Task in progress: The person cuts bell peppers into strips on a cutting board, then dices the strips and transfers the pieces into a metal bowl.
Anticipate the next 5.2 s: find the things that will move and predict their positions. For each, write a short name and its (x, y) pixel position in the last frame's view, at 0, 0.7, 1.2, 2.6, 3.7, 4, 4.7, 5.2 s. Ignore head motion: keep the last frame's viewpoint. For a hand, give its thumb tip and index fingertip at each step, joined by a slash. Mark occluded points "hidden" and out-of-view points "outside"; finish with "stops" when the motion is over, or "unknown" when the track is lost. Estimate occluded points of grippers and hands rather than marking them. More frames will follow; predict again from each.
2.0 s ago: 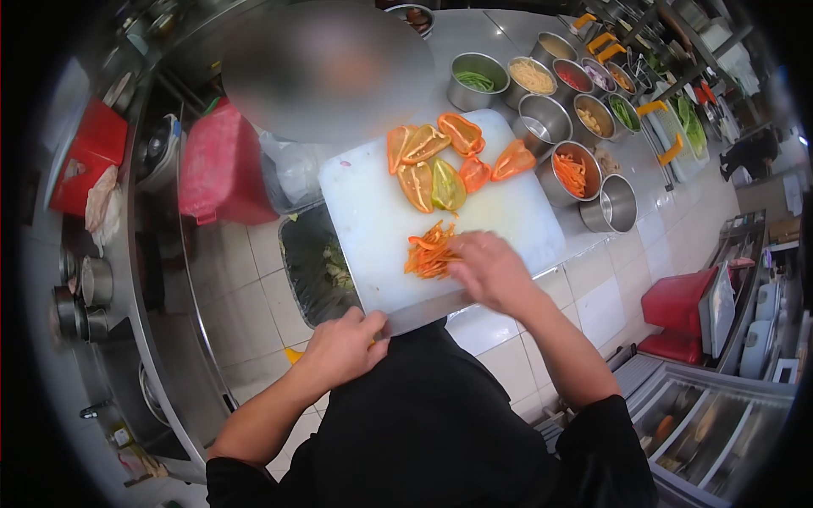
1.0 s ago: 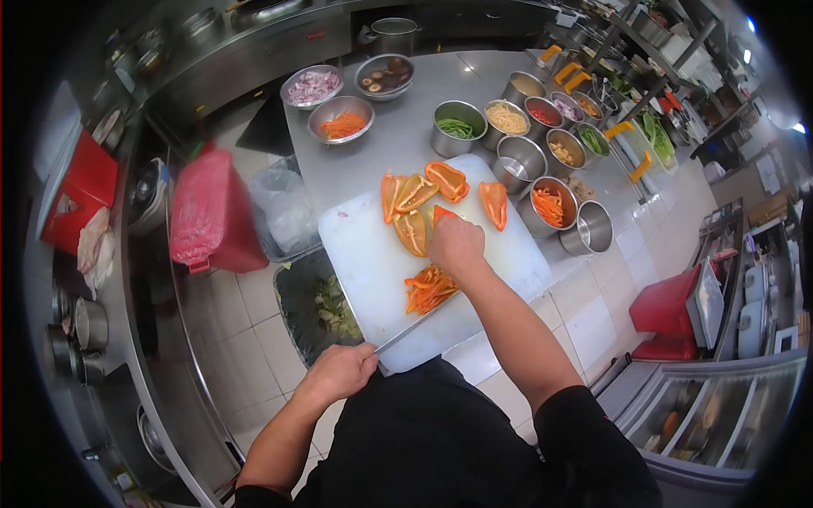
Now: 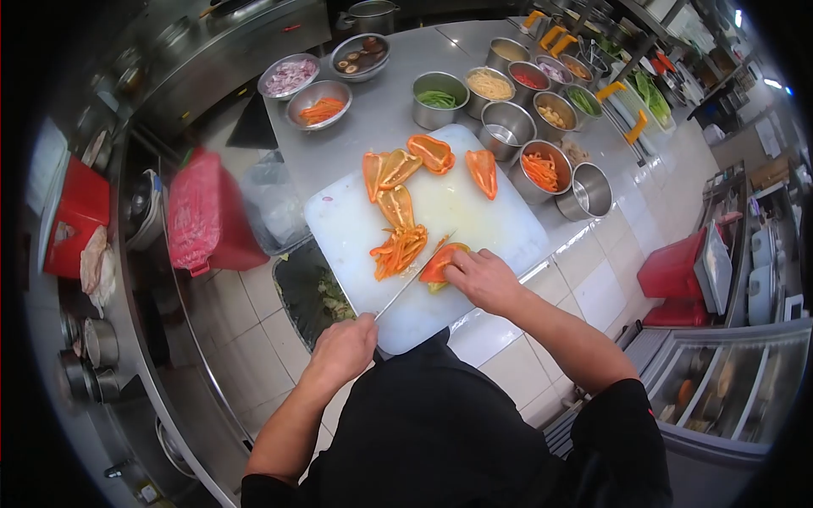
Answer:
chef's knife with yellow handle: (396, 296) (397, 300) (405, 297) (413, 299) (416, 297) (414, 297) (415, 304) (407, 303)
small red-orange pepper piece: (440, 263) (423, 279) (426, 284) (433, 285) (432, 289) (433, 288) hidden hidden
yellow-green pepper piece: (440, 282) (425, 291) (429, 294) (435, 298) hidden hidden hidden hidden
left hand: (374, 330)/(368, 330) (373, 341)/(369, 332) (380, 332)/(377, 326) (389, 337)/(383, 328) (390, 337)/(384, 328) (388, 333)/(382, 324) (394, 338)/(387, 333) (386, 337)/(383, 324)
right hand: (462, 279)/(454, 273) (451, 283)/(444, 279) (450, 285)/(443, 280) (458, 287)/(444, 281) (457, 288)/(447, 284) (452, 283)/(448, 280) (449, 282)/(449, 281) (446, 301)/(442, 283)

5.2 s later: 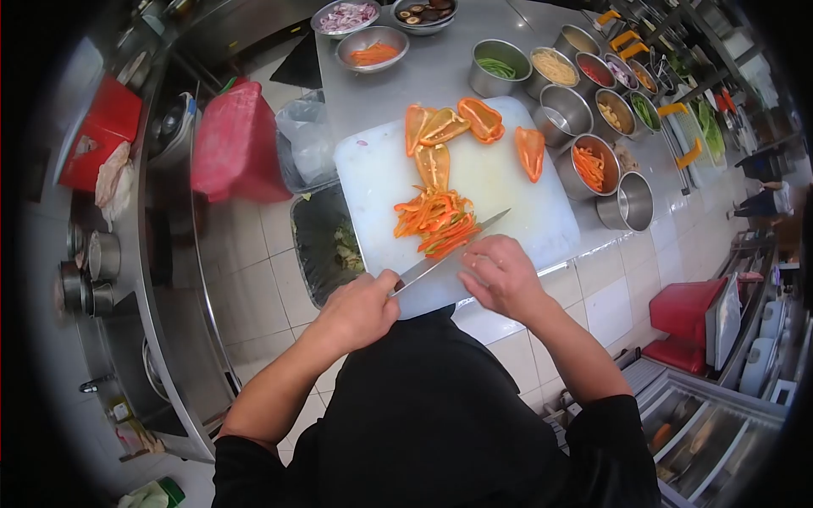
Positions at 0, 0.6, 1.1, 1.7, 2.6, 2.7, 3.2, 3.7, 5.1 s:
chef's knife with yellow handle: (422, 268) (416, 294) (413, 310) (341, 281) (343, 255) (344, 249) (313, 274) (342, 284) (360, 240)
deep steel bowl: (628, 202) (628, 202) (628, 202) (628, 202) (627, 191) (553, 165) (413, 132) stops
orange pepper wedge: (432, 166) (432, 166) (431, 143) (448, 145) (474, 147) stops
orange pepper wedge with pale ribs: (442, 126) (442, 126) (440, 110) (484, 106) stops
narrow orange pepper wedge: (414, 127) (414, 127) (418, 112) (460, 99) stops
left hand: (391, 300)/(392, 285) (390, 325)/(388, 298) (382, 344)/(382, 317) (313, 339)/(308, 314) (330, 289)/(334, 286) (326, 287)/(333, 285) (300, 319)/(308, 310) (326, 333)/(326, 324) (334, 272)/(332, 264)
right hand: (464, 277)/(464, 256) (449, 261)/(454, 244) (418, 156)/(416, 133) (449, 165)/(449, 138) (645, 214)/(645, 223) (594, 176)/(595, 185) (443, 147)/(471, 136) (448, 263)/(399, 204) (408, 237)/(435, 206)

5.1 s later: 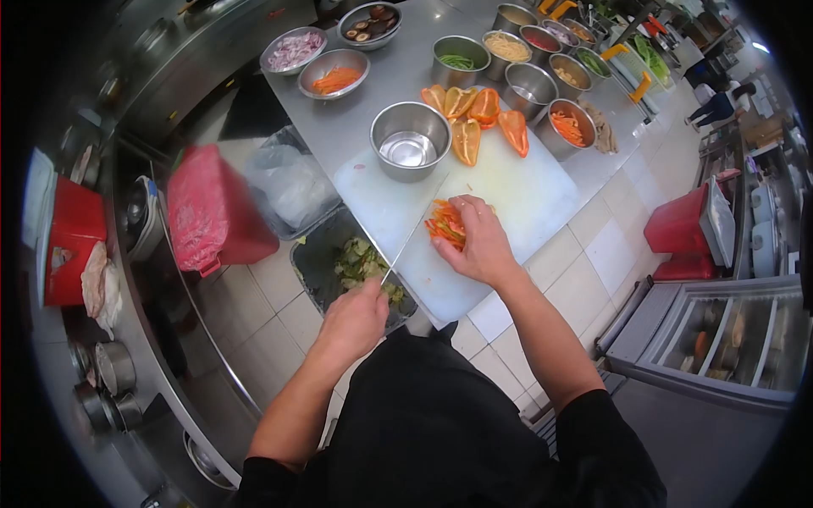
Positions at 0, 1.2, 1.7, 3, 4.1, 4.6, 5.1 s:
chef's knife with yellow handle: (398, 258) (422, 248) (430, 249) (437, 260) (449, 255) (450, 267) (445, 244)
left hand: (384, 297)/(376, 291) (404, 292)/(394, 284) (409, 297)/(401, 291) (422, 299)/(411, 290) (428, 303)/(420, 296) (436, 306)/(423, 298) (434, 287)/(419, 283)
right hand: (438, 240)/(454, 203) (454, 228)/(456, 220) (453, 229)/(454, 222) (463, 231)/(463, 221) (473, 233)/(474, 224) (474, 233)/(475, 226) (483, 186)/(479, 182)

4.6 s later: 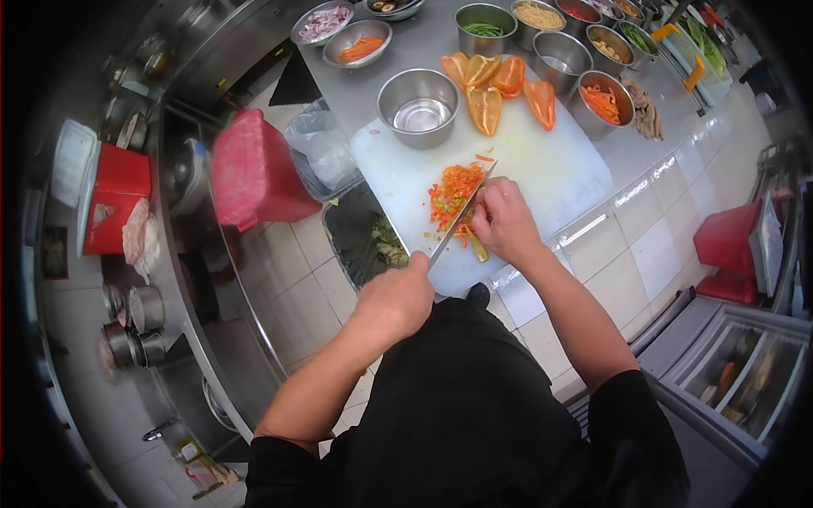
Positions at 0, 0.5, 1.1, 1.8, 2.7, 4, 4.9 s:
chef's knife with yellow handle: (446, 239) (444, 214) (449, 237) (455, 248) (447, 218) (465, 232) (471, 251)
left hand: (424, 277)/(415, 267) (426, 257)/(414, 251) (427, 289)/(415, 280) (434, 294)/(422, 288) (432, 262)/(418, 258) (442, 273)/(434, 268) (447, 302)/(439, 295)
right hand: (481, 207)/(480, 198) (497, 158)/(494, 153) (500, 205)/(500, 193) (486, 218)/(486, 209) (493, 169)/(487, 149) (491, 247)/(499, 216) (499, 240)/(497, 221)

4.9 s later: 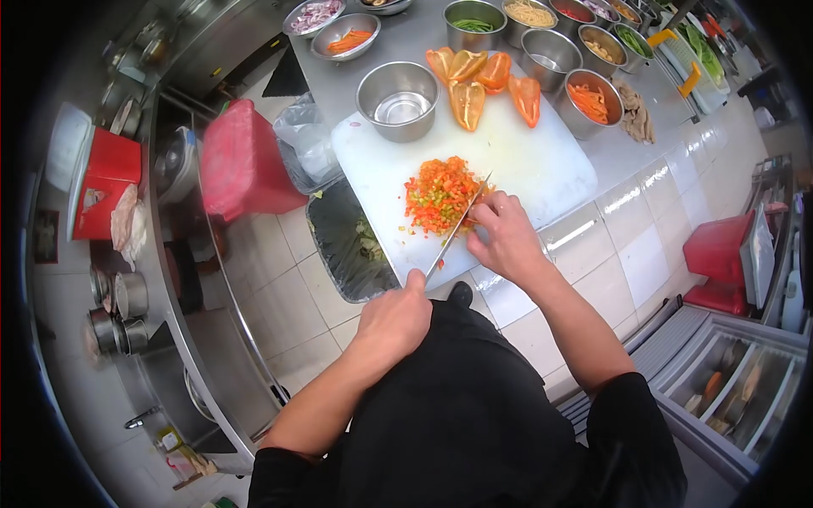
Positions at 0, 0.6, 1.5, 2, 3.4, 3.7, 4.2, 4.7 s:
chef's knife with yellow handle: (445, 246) (453, 233) (451, 252) (458, 227) (414, 189) (419, 213) (444, 218) (431, 211)
left hand: (418, 297)/(410, 290) (428, 277)/(417, 270) (419, 289)/(410, 282) (431, 260)/(421, 252) (380, 231)/(370, 225) (385, 254)/(375, 248) (405, 256)/(398, 246) (396, 249)/(386, 240)
right hand: (474, 236)/(473, 216) (486, 234)/(489, 218) (482, 242)/(487, 229) (484, 236)/(489, 221) (486, 172)/(492, 154) (482, 214)/(484, 193) (482, 227)/(487, 211) (473, 230)/(484, 210)

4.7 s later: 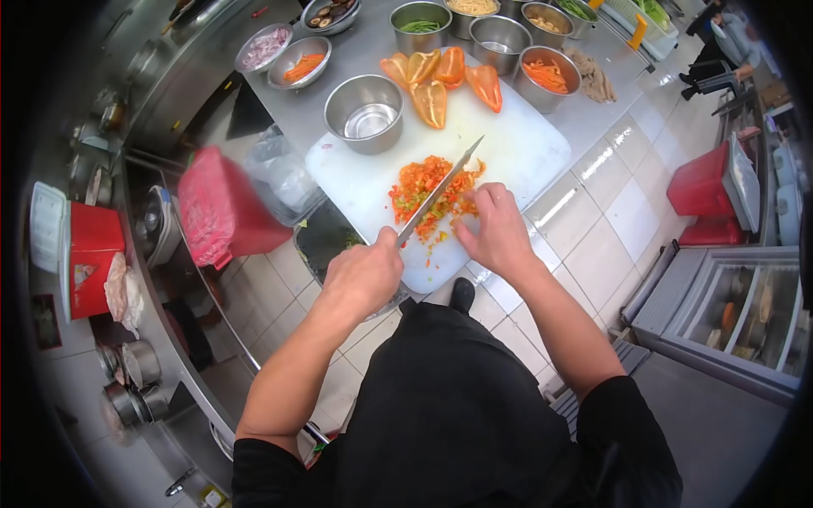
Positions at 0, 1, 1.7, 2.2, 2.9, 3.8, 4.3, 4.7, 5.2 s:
chef's knife with yellow handle: (420, 213) (374, 246) (385, 238) (386, 272) (355, 228) (301, 234) (353, 248) (347, 197) (368, 203)
pile of cut bell pepper: (433, 196) (427, 184) (427, 197) (418, 192) (365, 114) stops
left hand: (395, 257)/(383, 251) (366, 280)/(340, 261) (366, 288)/(362, 269) (373, 284)/(384, 290) (352, 252)/(368, 246) (282, 286)/(284, 258) (323, 302)/(328, 273) (321, 243)/(325, 214) (334, 250)/(342, 221)
right hand: (464, 222)/(470, 201) (400, 263)/(398, 198) (413, 238)/(456, 156) (389, 219)/(404, 185) (346, 119)/(347, 110) (403, 90)/(405, 90) (433, 168)/(428, 163) (439, 186)/(426, 176) (468, 190)/(458, 178)

